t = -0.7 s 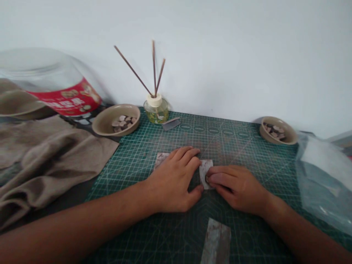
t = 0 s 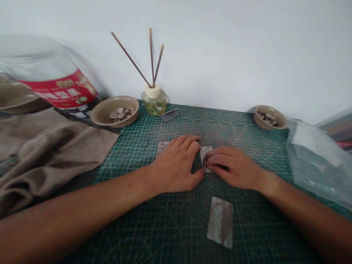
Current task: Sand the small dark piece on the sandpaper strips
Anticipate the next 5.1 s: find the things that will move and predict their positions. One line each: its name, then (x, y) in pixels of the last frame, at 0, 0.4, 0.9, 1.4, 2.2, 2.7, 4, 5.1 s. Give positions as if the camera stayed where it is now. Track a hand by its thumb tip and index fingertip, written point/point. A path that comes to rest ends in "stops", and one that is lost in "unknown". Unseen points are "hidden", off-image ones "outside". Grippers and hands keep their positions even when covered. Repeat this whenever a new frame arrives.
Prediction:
small dark piece: (206, 161) (205, 159) (207, 147) (207, 161) (204, 162) (205, 146) (203, 161) (204, 162)
right hand: (209, 162)/(205, 163) (210, 159)/(205, 159) (211, 156)/(207, 155) (211, 161)/(207, 163) (210, 162)/(206, 162) (212, 156)/(208, 157) (211, 162)/(206, 162) (211, 164)/(207, 165)

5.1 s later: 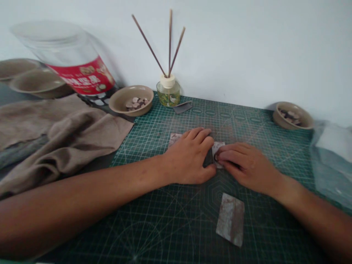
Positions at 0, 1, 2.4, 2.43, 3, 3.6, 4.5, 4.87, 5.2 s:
small dark piece: (216, 157) (220, 160) (224, 154) (224, 159) (216, 153) (254, 148) (265, 163) (270, 155) (260, 163)
large brown-streaked sandpaper strip: (230, 219) (230, 219) (230, 219) (230, 219) (230, 219) (230, 219) (249, 192) (254, 184) (242, 173)
left hand: (214, 165)/(211, 147) (214, 166)/(211, 147) (214, 166)/(211, 147) (214, 166)/(212, 148) (214, 165)/(211, 147) (228, 204)/(237, 181) (248, 200)/(251, 178) (258, 180)/(255, 169) (249, 169)/(246, 160)
right hand: (224, 160)/(219, 160) (224, 160)/(219, 162) (226, 158)/(222, 159) (226, 161)/(222, 163) (224, 157)/(219, 158) (257, 152)/(254, 150) (263, 164)/(259, 165) (270, 157)/(266, 152) (258, 164)/(256, 158)

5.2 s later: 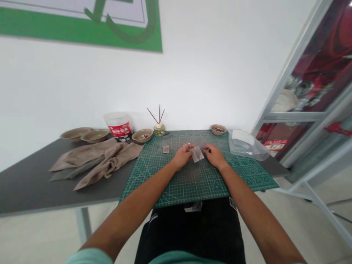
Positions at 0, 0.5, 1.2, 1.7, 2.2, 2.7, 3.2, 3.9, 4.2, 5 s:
small dark piece: (204, 149) hidden hidden hidden hidden (205, 150) (207, 150) (205, 151) (213, 143) (265, 191)
large brown-streaked sandpaper strip: (197, 154) (197, 148) (196, 153) (196, 163) (196, 165) (196, 165) (196, 165) (197, 164) (185, 152) (185, 152)
left hand: (196, 149)/(197, 148) (193, 146)/(194, 145) (194, 149)/(193, 150) (196, 154)/(194, 155) (198, 159)/(196, 158) (198, 158)/(196, 157) (198, 158)/(196, 157) (198, 156)/(196, 156) (199, 170)/(203, 165) (196, 156)/(198, 151)
right hand: (202, 148)/(203, 148) (200, 151)/(200, 145) (205, 150)/(202, 149) (201, 155)/(201, 153) (203, 157)/(204, 158) (204, 153)/(203, 153) (205, 153)/(206, 154) (205, 152)/(205, 154) (214, 145)/(213, 147) (270, 202)/(275, 190)

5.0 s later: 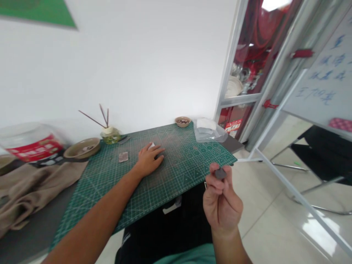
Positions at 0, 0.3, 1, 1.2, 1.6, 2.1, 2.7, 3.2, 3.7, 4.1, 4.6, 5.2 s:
small dark piece: (220, 174) (219, 179) (213, 179) (208, 177) (222, 174) (165, 143) (145, 136) (143, 141) (145, 140) (145, 141) (146, 142) (147, 142)
left hand: (162, 156)/(165, 150) (162, 156)/(164, 150) (163, 157)/(164, 150) (164, 156)/(164, 151) (163, 153)/(164, 150) (160, 149)/(162, 146) (144, 135)/(144, 138) (142, 139)/(144, 140) (144, 142)/(143, 139) (145, 142)/(145, 140) (147, 143)/(147, 141) (147, 143)/(148, 140)
right hand: (224, 183)/(228, 170) (222, 187)/(226, 177) (213, 185)/(216, 171) (209, 182)/(211, 171) (222, 180)/(223, 172) (166, 147)/(165, 142) (143, 139)/(142, 137) (147, 142)/(143, 139) (147, 143)/(143, 139) (148, 144)/(144, 140) (149, 142)/(147, 142) (150, 137)/(150, 141)

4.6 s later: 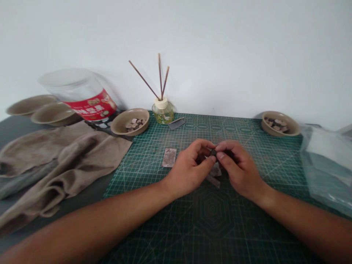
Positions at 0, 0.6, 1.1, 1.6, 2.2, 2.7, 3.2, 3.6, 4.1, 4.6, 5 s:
left hand: (216, 158)/(215, 149) (216, 158)/(217, 147) (218, 156)/(214, 148) (221, 161)/(213, 157) (215, 157)/(215, 153) (219, 160)/(212, 151) (216, 156)/(208, 148) (216, 158)/(210, 149) (215, 160)/(214, 149) (212, 158)/(216, 145) (212, 157)/(218, 143)
right hand: (219, 154)/(216, 153) (224, 145)/(220, 150) (232, 143)/(228, 164) (223, 144)/(222, 161) (225, 154)/(225, 160) (224, 156)/(222, 161) (222, 152)/(219, 159) (222, 150)/(218, 157) (223, 152)/(213, 150) (222, 153)/(218, 148) (222, 155)/(221, 150)

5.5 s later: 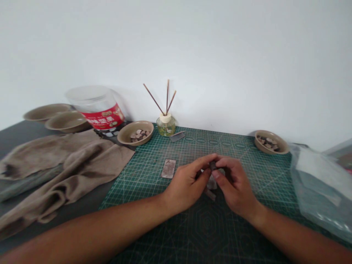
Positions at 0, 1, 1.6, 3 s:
small dark piece: (213, 165) (211, 166) (208, 168) (230, 156)
left hand: (210, 172)/(216, 156) (213, 167)/(215, 159) (206, 158)/(210, 160) (207, 160)/(203, 157)
right hand: (216, 173)/(217, 167) (214, 175)/(217, 170) (211, 177)/(214, 166) (227, 160)/(229, 153)

